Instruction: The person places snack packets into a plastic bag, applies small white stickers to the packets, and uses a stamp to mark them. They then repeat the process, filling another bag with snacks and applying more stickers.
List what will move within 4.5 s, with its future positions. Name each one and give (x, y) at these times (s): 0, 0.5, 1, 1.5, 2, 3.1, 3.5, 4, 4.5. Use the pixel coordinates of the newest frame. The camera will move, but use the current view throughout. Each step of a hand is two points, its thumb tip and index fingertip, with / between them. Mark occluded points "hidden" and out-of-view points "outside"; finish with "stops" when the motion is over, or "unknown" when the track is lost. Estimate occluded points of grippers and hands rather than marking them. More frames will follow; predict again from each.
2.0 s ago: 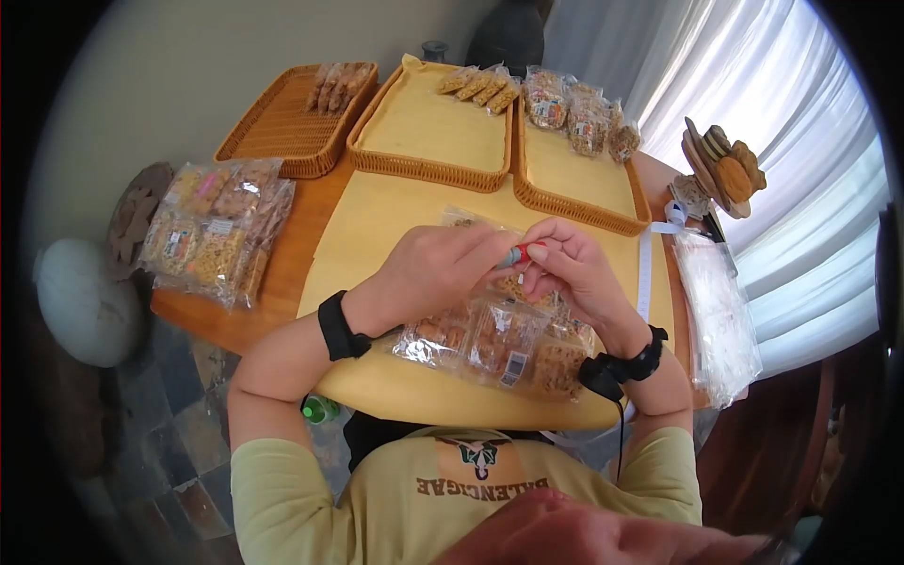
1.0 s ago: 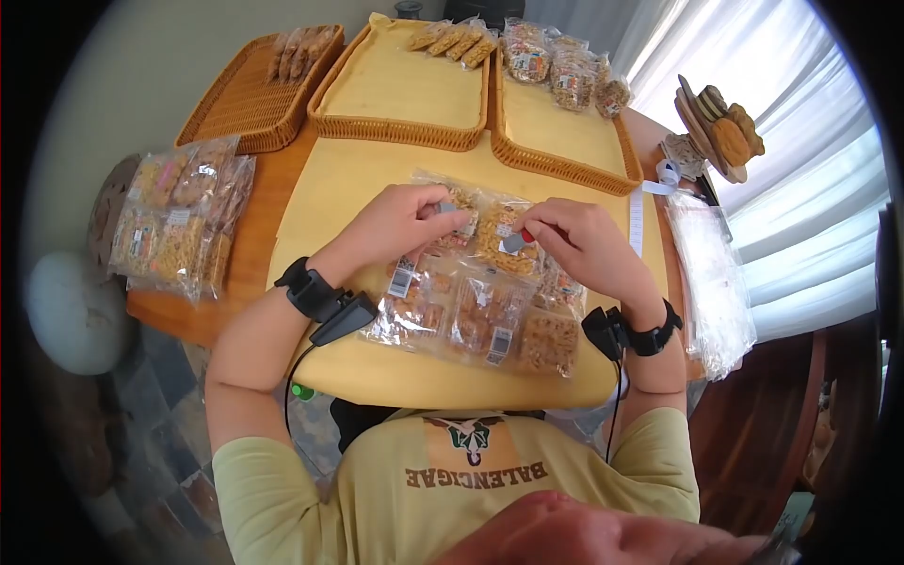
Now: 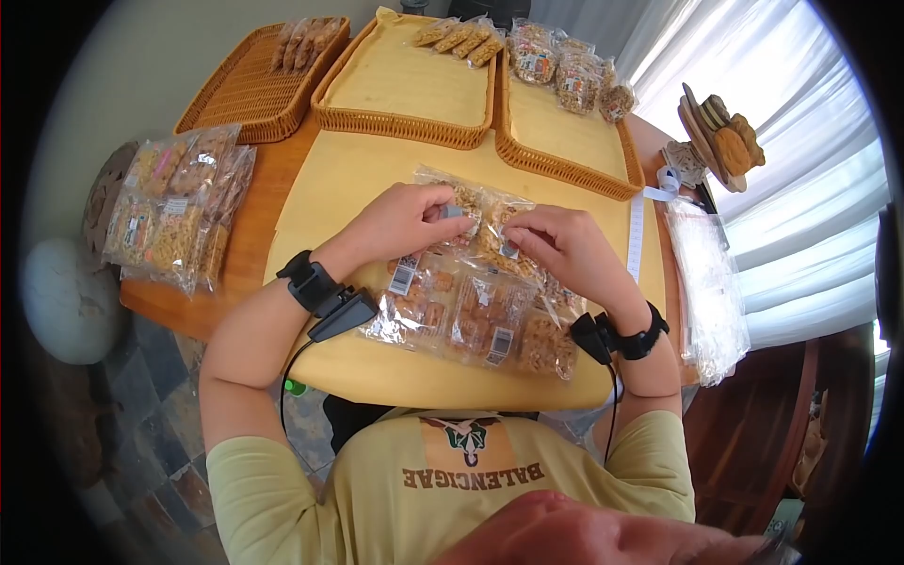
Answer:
red and gray stamp: (510, 246) (506, 251) (508, 248) (511, 245) (513, 242) (527, 205) (513, 217) (511, 226) (504, 234)
gray stamp cap: (452, 212) (453, 213) (454, 213) (453, 216) (452, 215) (461, 203) (470, 214) (475, 224) (474, 238)
left hand: (470, 225)/(434, 232) (470, 225)/(432, 232) (470, 227)/(432, 232) (468, 228)/(433, 232) (470, 229)/(436, 234) (475, 219)/(474, 212) (478, 231)/(474, 215) (482, 244)/(473, 219) (485, 261)/(490, 216)
right hand: (516, 242)/(514, 232) (509, 239)/(500, 251) (503, 241)/(502, 261) (518, 234)/(510, 255) (527, 224)/(517, 238) (563, 191)/(533, 202) (538, 203)/(506, 210) (511, 235)/(492, 228) (504, 235)/(484, 237)

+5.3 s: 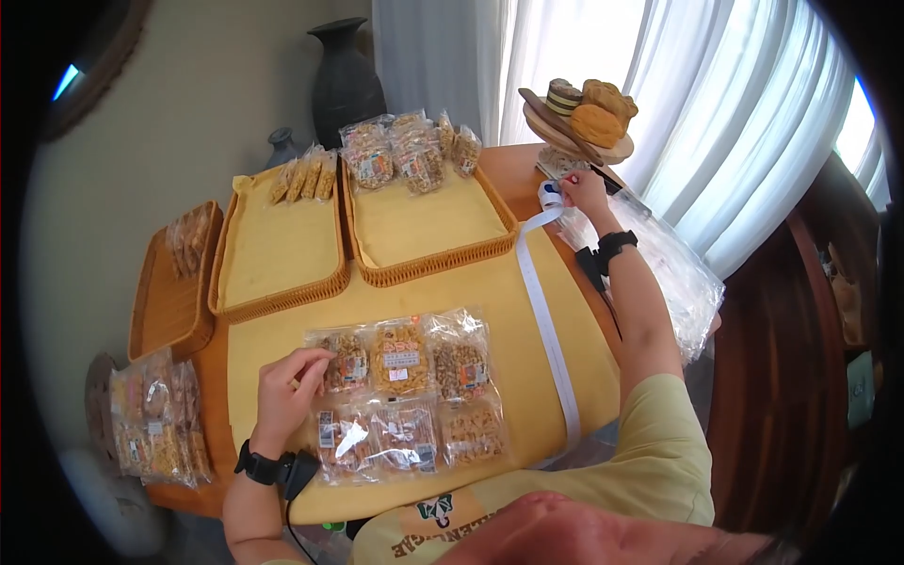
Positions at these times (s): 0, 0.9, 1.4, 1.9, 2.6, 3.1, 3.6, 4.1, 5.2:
clear bag filled with snack packets: (403, 397) (401, 390) (417, 410) (193, 425) (154, 420) stops
clear plastic bag with red seal strip: hidden hidden hidden hidden hidden hidden (650, 267) (648, 264) (639, 241)
left hand: (323, 363)/(328, 358) (323, 356)/(296, 333) (342, 387)/(331, 381) (108, 379)/(111, 366) (107, 382)/(109, 377) (84, 364)/(76, 334) (393, 414)/(411, 387) (368, 373)/(384, 364) (380, 385)/(397, 379)
right hand: (560, 182)/(562, 184) (500, 322)/(499, 300) (470, 349)/(474, 349) (238, 328)/(238, 338) (153, 353)/(157, 361) (290, 433)/(282, 423) (613, 289)/(622, 260) (628, 290)/(633, 291) (658, 235)/(655, 234)

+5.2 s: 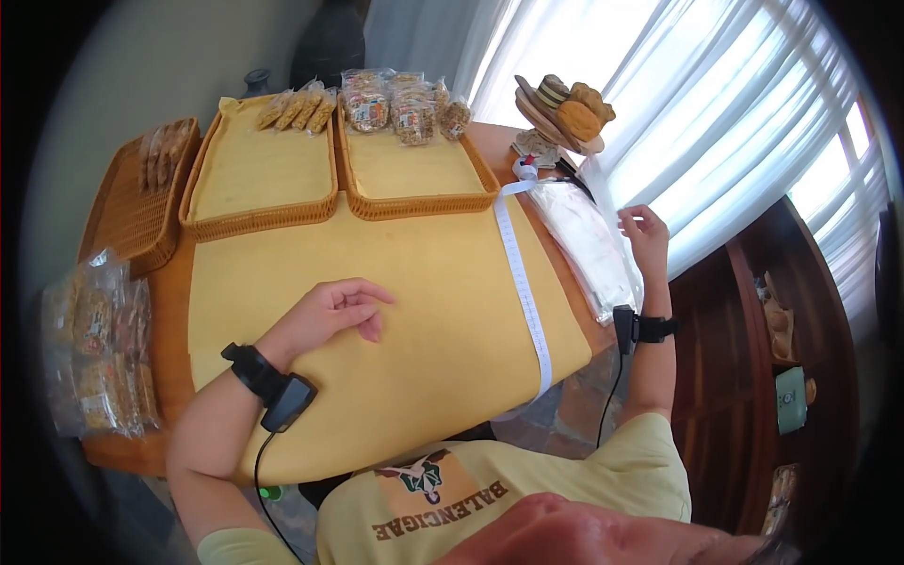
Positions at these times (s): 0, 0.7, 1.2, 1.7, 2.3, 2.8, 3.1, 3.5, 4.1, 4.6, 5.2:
clear plastic bag with red seal strip: (605, 219) (421, 286) (431, 308) (426, 320) (479, 373) (417, 277) (400, 310) (400, 310) (400, 309) (393, 318) (406, 339)
small white sticker: hidden (502, 300) (500, 304) hidden hidden (473, 314) (445, 341) (441, 344) (436, 348) (425, 351) (388, 308)
left hand: (375, 307)/(390, 304) (374, 320)/(383, 286) (370, 408)/(393, 357) (332, 367)/(340, 358) (319, 356)/(336, 345) (410, 374)/(427, 363) (426, 373)/(435, 352) (433, 370)/(433, 352) (422, 366)/(427, 353) (409, 359)/(414, 352) (376, 313)/(380, 309)
right hand: (623, 215)/(621, 214) (406, 380)/(406, 372) (533, 328)/(527, 290) (524, 318)/(529, 317) (553, 341)/(581, 292) (486, 342)/(455, 324) (453, 363)/(441, 354) (446, 369)/(430, 356) (435, 375)/(428, 360) (441, 375)/(423, 366) (456, 391)/(440, 383)

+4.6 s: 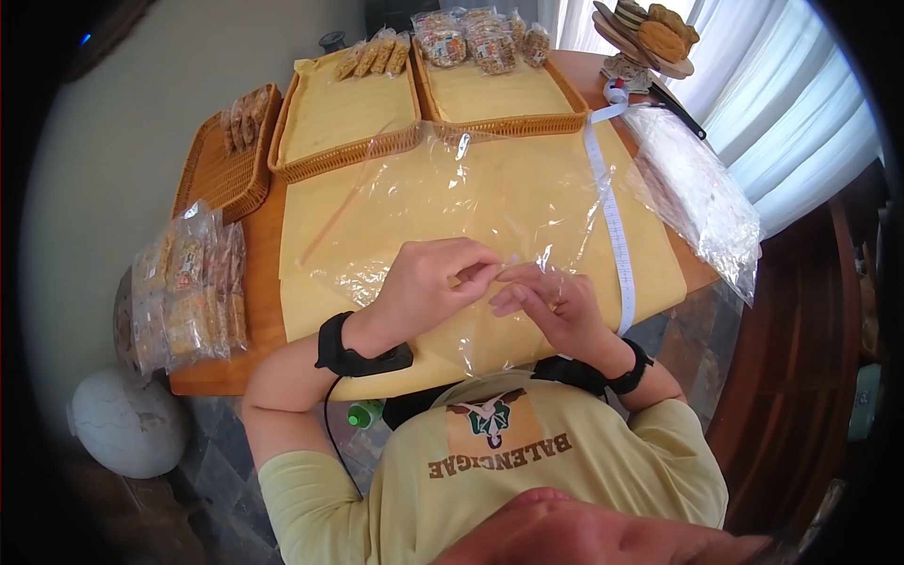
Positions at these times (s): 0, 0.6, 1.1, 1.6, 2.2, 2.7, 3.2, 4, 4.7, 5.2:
clear plastic bag with red seal strip: (466, 226) (478, 248) (607, 168) (582, 184) (582, 184) (582, 184) (582, 184) (582, 184) (582, 184) (600, 172)
small white sticker: (504, 264) (467, 221) (371, 159) (282, 388) (315, 409) (329, 396) hidden hidden hidden hidden
large yellow paper sheet: (477, 233) (477, 233) (477, 233) (477, 233) (477, 233) (386, 276) (387, 235) (396, 231) (463, 257) (463, 257)
left hand: (485, 270)/(489, 262) (451, 223)/(455, 219) (351, 170)/(358, 165) (270, 396)/(275, 392) (303, 421)/(304, 414) (311, 405)/(311, 400) (332, 356)/(328, 348) (350, 328)/(347, 306) (373, 509)/(397, 487) (474, 213)/(475, 185)
right hand: (517, 289)/(500, 279) (533, 308)/(517, 298) (696, 212)/(685, 204) (552, 319)/(514, 258) (454, 383)/(386, 362) (440, 361)/(410, 334) (429, 316)/(397, 297) (435, 317)/(405, 296) (486, 411)/(440, 389) (633, 245)/(623, 220)

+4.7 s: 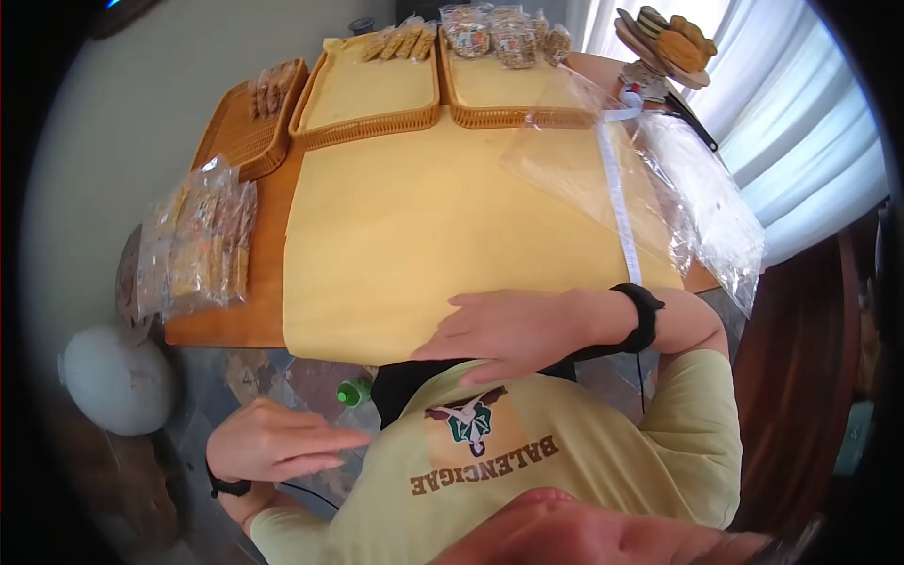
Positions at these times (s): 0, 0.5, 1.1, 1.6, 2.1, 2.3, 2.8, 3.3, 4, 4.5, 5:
clear plastic bag with red seal strip: (600, 169) (606, 165) (605, 164) (552, 182) (545, 186) (545, 186) (546, 188) (547, 185) (549, 194) (549, 143) (573, 197)
left hand: (340, 465)/(367, 442) (478, 186)/(482, 162) (510, 163)/(506, 172) (447, 235)/(442, 243) (461, 233)/(465, 217) (445, 253)/(471, 229) (431, 248)/(470, 225) (451, 270)/(483, 234) (457, 253)/(477, 232) (396, 138)/(393, 138) (474, 92)/(468, 121)
right hand: (468, 378)/(426, 351) (633, 239)/(625, 213) (578, 207)/(558, 172) (490, 237)/(476, 224) (504, 213)/(491, 195) (501, 240)/(474, 210) (500, 227)/(498, 221) (511, 266)/(494, 229) (530, 248)/(529, 238) (696, 186)/(698, 176) (711, 138)/(715, 135)

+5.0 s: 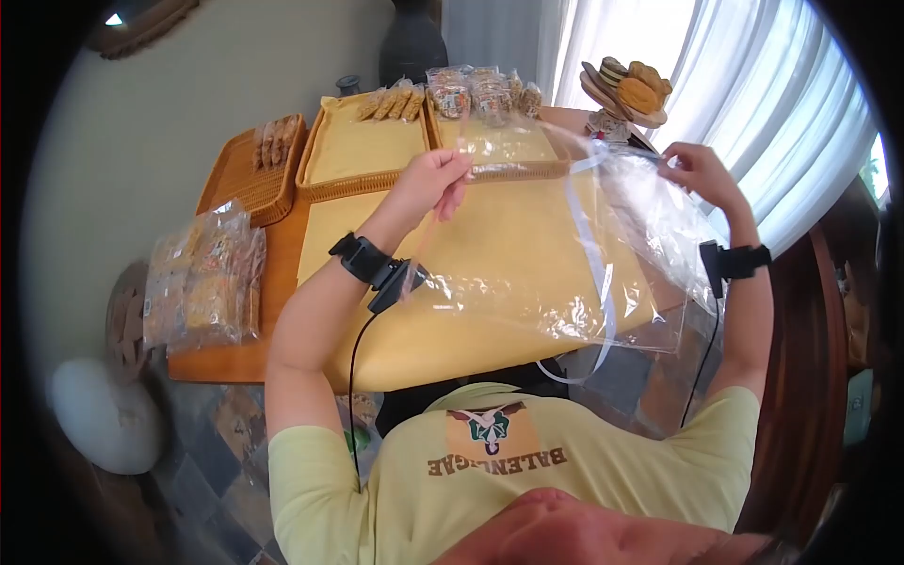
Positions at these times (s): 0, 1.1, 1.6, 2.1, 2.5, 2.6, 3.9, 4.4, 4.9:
clear plastic bag with red seal strip: (551, 237) (533, 229) (528, 230) (514, 221) (516, 218) (517, 218) (570, 211) (583, 212) (561, 229)
brown snack packet: (258, 148) (258, 148) (258, 148) (258, 148) (255, 139) (265, 140) (579, 213) (582, 218) (593, 196)
left hand: (469, 153)/(464, 178) (468, 201)/(474, 209) (367, 106)/(365, 102) (258, 131)/(241, 129) (253, 129)/(243, 137) (247, 125)/(238, 131) (571, 228)/(571, 218) (545, 253)/(551, 239) (559, 212)/(587, 202)
right hand: (664, 171)/(667, 168) (491, 249)/(481, 236) (509, 234)/(511, 228) (493, 245)/(496, 239) (493, 245)/(496, 238) (492, 244)/(494, 238) (495, 258)/(488, 248) (498, 253)/(496, 245) (504, 245)/(502, 235)

